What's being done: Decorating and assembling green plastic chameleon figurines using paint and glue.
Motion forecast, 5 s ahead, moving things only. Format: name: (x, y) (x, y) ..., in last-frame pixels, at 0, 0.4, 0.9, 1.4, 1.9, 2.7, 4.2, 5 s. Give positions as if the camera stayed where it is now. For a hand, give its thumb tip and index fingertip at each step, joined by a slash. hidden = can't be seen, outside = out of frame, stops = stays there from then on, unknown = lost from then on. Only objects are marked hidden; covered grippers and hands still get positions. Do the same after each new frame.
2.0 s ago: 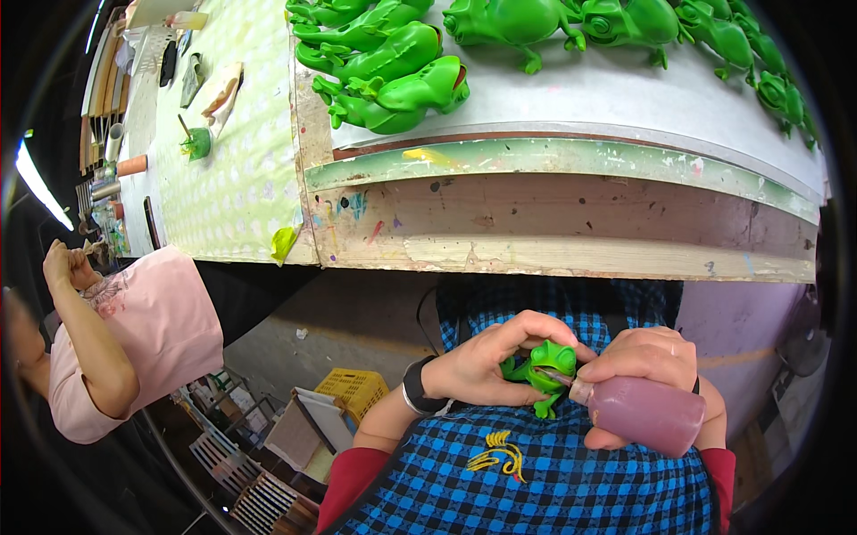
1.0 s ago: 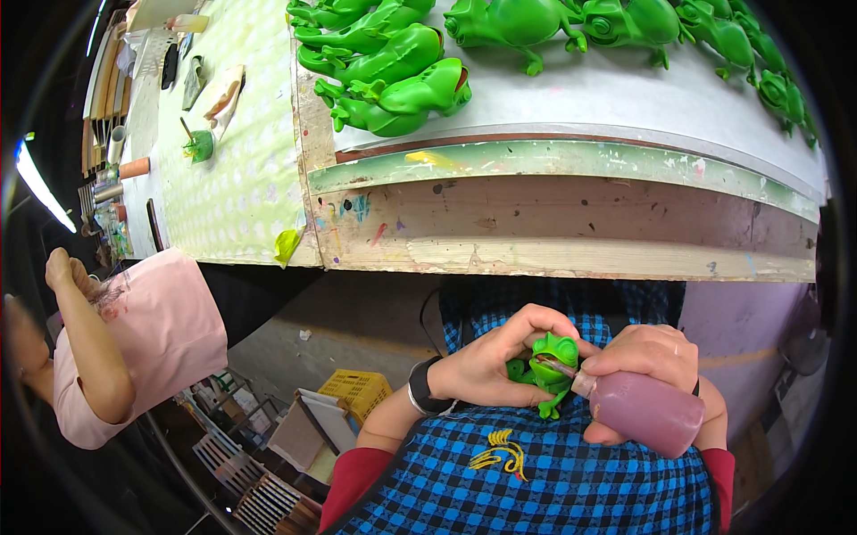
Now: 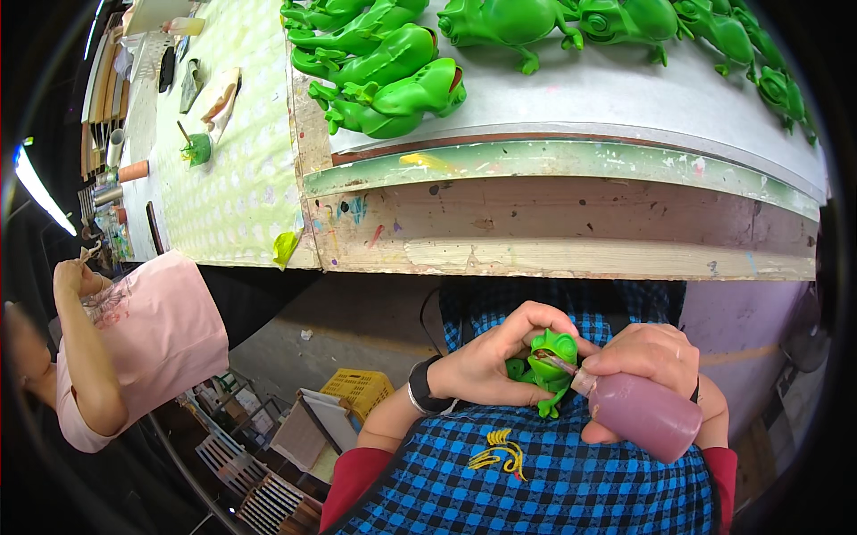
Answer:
squeeze bottle of pink paint: (639, 412) (643, 406) (642, 406) (641, 402) stops
left hand: (559, 403)/(571, 331) (558, 403)/(574, 329) (559, 403)/(575, 326) (556, 403)/(570, 329) (556, 404)/(570, 331) (554, 399)/(573, 316) (555, 393)/(577, 312) unknown
right hand: (573, 448)/(590, 368) (576, 446)/(593, 364) (577, 444)/(596, 361) (577, 443)/(594, 363) (577, 443)/(592, 362) (573, 431)/(593, 347) stops

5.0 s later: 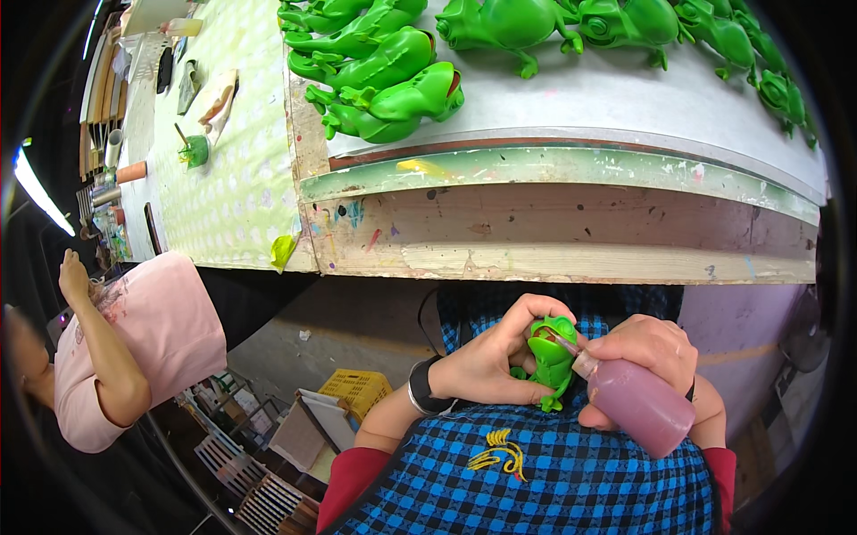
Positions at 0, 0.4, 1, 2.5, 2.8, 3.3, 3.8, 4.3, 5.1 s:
green plastic chameleon figurine: (550, 356) (550, 355) (550, 355) (534, 353) (532, 353) (531, 356) stops
right hand: (568, 429)/(592, 351) (568, 428)/(592, 352) (580, 433)/(601, 349) (571, 445)/(581, 371) (570, 443)/(581, 372) (565, 442)/(573, 377) (567, 445)/(576, 379) (577, 442)/(587, 365) (573, 426)/(587, 359)

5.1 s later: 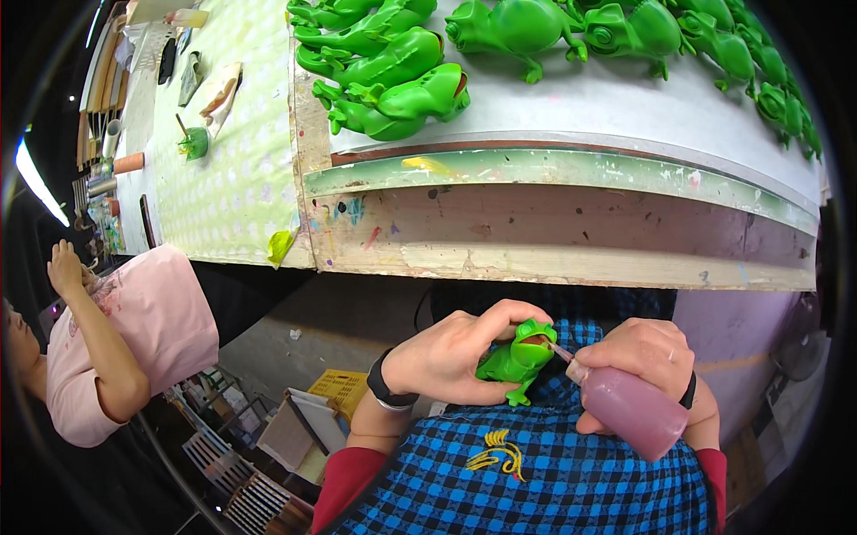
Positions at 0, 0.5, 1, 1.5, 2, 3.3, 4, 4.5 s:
right hand: (568, 426)/(584, 359) (569, 424)/(581, 360) (570, 436)/(586, 364) (569, 433)/(585, 362) (571, 438)/(585, 369) (562, 441)/(571, 375) (570, 446)/(584, 373) (568, 446)/(583, 372)

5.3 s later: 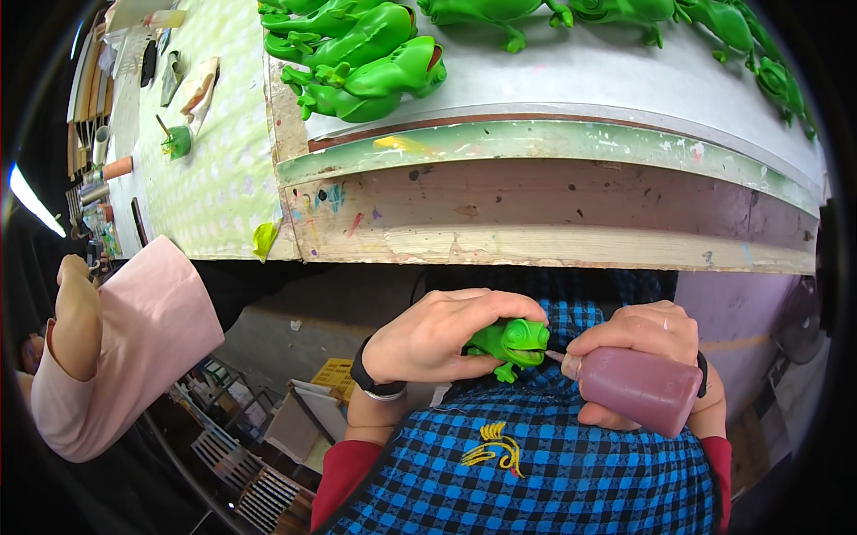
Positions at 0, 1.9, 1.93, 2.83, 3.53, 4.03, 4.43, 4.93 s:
green plastic chameleon figurine: (513, 342) (519, 336) (519, 336) (519, 331) (520, 332) (519, 333) (518, 333) (522, 294)
squeeze bottle of pink paint: (635, 388) (622, 399) (622, 399) (619, 392) (620, 396) (621, 399) (635, 415) (746, 379)
left hand: (503, 361)/(544, 311) (520, 347)/(542, 307) (519, 346)/(541, 306) (511, 340)/(543, 301) (505, 337)/(543, 301) (513, 340)/(547, 298) (507, 340)/(542, 303) (534, 351)/(557, 231)
right hand: (569, 419)/(585, 351) (560, 440)/(567, 360) (560, 440)/(567, 359) (559, 432)/(562, 352) (558, 434)/(564, 357) (561, 435)/(564, 359) (578, 441)/(580, 375) (722, 423)/(714, 293)

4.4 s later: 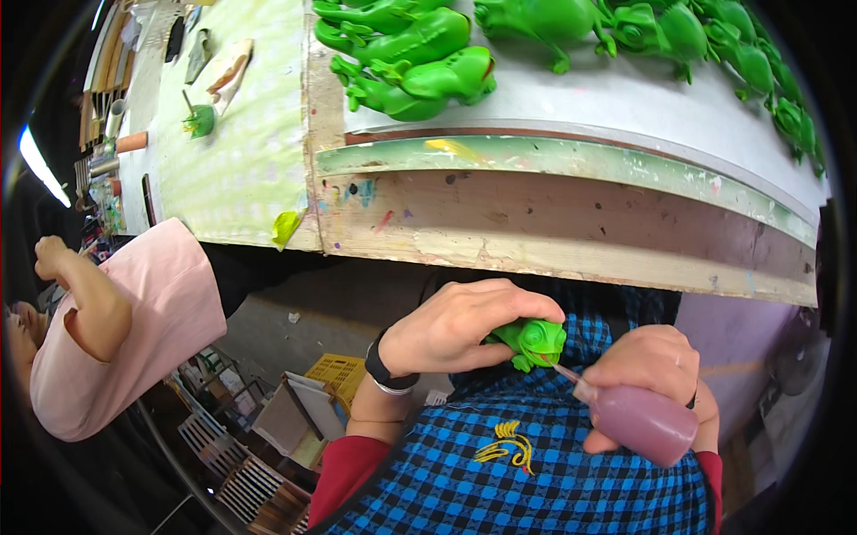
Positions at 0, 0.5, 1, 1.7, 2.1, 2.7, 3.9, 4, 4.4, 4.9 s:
green plastic chameleon figurine: (533, 340) (543, 303) (505, 314) (518, 315) (522, 315) hidden (527, 309) stops
squeeze bottle of pink paint: (640, 423) (745, 389) (736, 433) (665, 457) (641, 461) (624, 454) (637, 459) (639, 460) (645, 461) (644, 450)
left hand: (521, 347)/(559, 313) (549, 358)/(580, 245) (548, 320)/(527, 267) (541, 299)/(539, 279) (536, 300)/(548, 274) unknown
right hand: (584, 446)/(593, 382) (723, 428)/(721, 311) (696, 486)/(701, 367) (580, 474)/(606, 411) (560, 459)/(588, 406) (547, 445)/(571, 395) (559, 453)/(581, 396) (560, 455)/(581, 399) (559, 465)/(594, 402) (557, 456)/(590, 390)

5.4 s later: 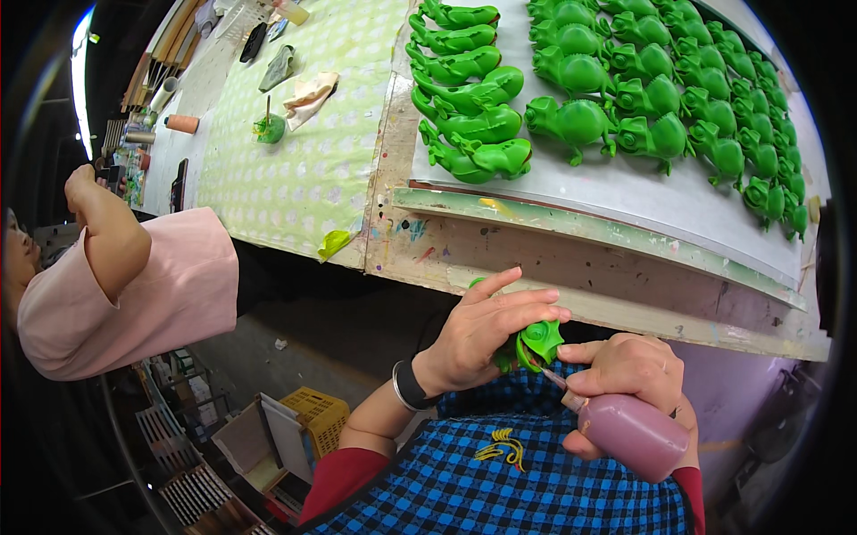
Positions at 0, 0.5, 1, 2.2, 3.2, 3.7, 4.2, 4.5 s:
right hand: (558, 443)/(579, 386) (556, 446)/(579, 386) (562, 449)/(590, 392) (549, 428)/(577, 363) (553, 430)/(579, 363) (554, 431)/(582, 365) stops

